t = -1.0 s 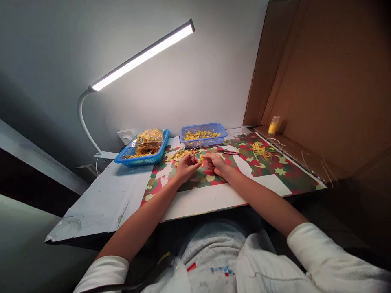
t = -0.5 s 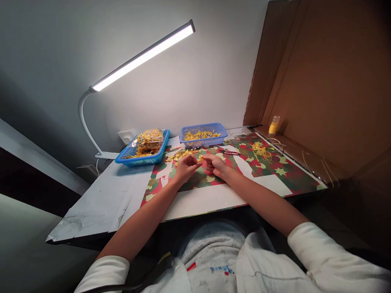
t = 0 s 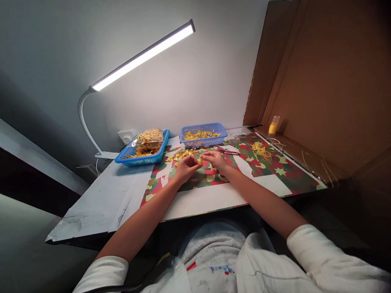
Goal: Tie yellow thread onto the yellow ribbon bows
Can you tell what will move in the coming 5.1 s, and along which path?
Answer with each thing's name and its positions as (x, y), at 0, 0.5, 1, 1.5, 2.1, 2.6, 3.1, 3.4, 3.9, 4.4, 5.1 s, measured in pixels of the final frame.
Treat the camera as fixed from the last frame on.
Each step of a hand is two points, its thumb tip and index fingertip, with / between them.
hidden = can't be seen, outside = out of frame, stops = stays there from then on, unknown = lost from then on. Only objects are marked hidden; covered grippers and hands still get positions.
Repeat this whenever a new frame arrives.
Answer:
small yellow ribbon bow with thread: (200, 162) (200, 161) (200, 161) (196, 162) (199, 154) (191, 153) (189, 158) (189, 161) (200, 161) (197, 163) (197, 161)
left hand: (204, 165)/(197, 164) (203, 162)/(195, 162) (202, 163)/(199, 163) (198, 165)/(197, 163) (197, 157)/(198, 157) (187, 151)/(187, 154) (190, 157)/(189, 161) (188, 162)/(186, 168) (202, 163)/(202, 169) (195, 159)/(197, 164) (195, 157)/(199, 161)
right hand: (200, 157)/(202, 158) (200, 153)/(204, 158) (197, 157)/(201, 161) (207, 156)/(206, 152) (201, 163)/(202, 157) (198, 169)/(197, 164) (203, 169)/(203, 167) (205, 162)/(203, 161) (201, 162)/(200, 163) stops

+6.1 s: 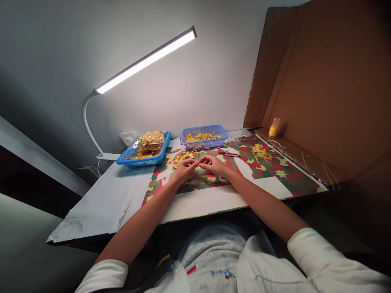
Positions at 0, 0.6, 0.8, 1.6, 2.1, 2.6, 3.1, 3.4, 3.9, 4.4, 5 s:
left hand: (199, 162)/(198, 167) (199, 162)/(200, 166) (198, 161)/(200, 165) (195, 161)/(196, 166) (195, 161)/(194, 166) (196, 160)/(198, 166) (195, 166)/(192, 172) (196, 166)/(196, 165) (197, 160)/(199, 165) (197, 160)/(199, 162) (200, 168)/(197, 174)
right hand: (198, 165)/(199, 165) (198, 164)/(202, 164) (200, 159)/(201, 160) (202, 160)/(203, 162) (207, 161)/(204, 164) (202, 160)/(202, 163) (204, 161)/(204, 164) (201, 165)/(201, 168) (201, 164)/(201, 167) (201, 163)/(201, 167) (208, 157)/(205, 156)

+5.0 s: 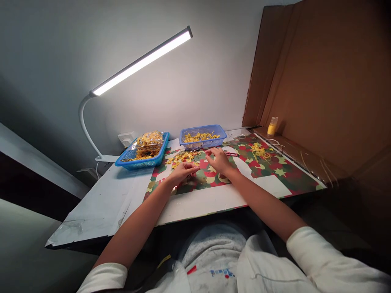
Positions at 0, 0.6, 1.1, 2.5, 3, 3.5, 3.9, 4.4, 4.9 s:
left hand: (199, 169)/(196, 174) (195, 172)/(192, 176) (194, 177)/(191, 179) (201, 165)/(199, 167) (199, 163)/(197, 166) stops
right hand: (207, 157)/(204, 156) (199, 167)/(201, 172) (200, 164)/(204, 168) (200, 162)/(203, 168) (201, 159)/(201, 160) (197, 165)/(198, 164) (198, 168)/(201, 167) stops

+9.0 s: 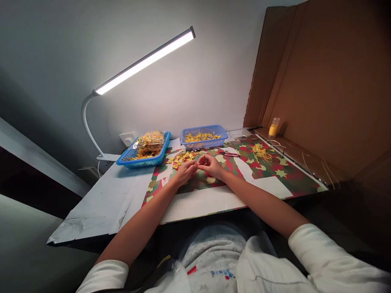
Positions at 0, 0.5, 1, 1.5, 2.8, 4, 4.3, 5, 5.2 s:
left hand: (196, 166)/(193, 171) (195, 164)/(194, 168) (196, 165)/(194, 168) (196, 165)/(194, 170) (197, 166)/(194, 169) (198, 163)/(196, 168) (196, 162)/(194, 166) (196, 172)/(195, 174) (201, 171)/(202, 168)
right hand: (197, 167)/(199, 163) (198, 167)/(199, 167) (194, 167)/(198, 167) (195, 165)/(200, 168) (195, 168)/(199, 167) (198, 165)/(197, 161) (199, 163)/(200, 160) (205, 162)/(203, 162) (204, 163)/(202, 164)

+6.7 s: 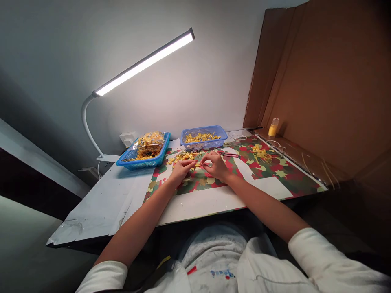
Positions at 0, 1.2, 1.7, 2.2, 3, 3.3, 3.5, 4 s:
small yellow ribbon bow with thread: (199, 164) (199, 165) (199, 167) (213, 149) hidden hidden hidden hidden
left hand: (198, 163)/(198, 164) (200, 167)/(200, 167) (201, 169)/(197, 159) (200, 171)/(196, 163) (200, 172)/(194, 167) (201, 172)/(195, 168) (201, 172)/(195, 168) (203, 163)/(202, 158)
right hand: (203, 164)/(202, 165) (198, 165)/(201, 166) (199, 168)/(200, 171) (211, 150)/(210, 152) (251, 133)/(246, 133) (262, 134)/(261, 134) (267, 142)/(269, 140) (213, 175)/(213, 169)

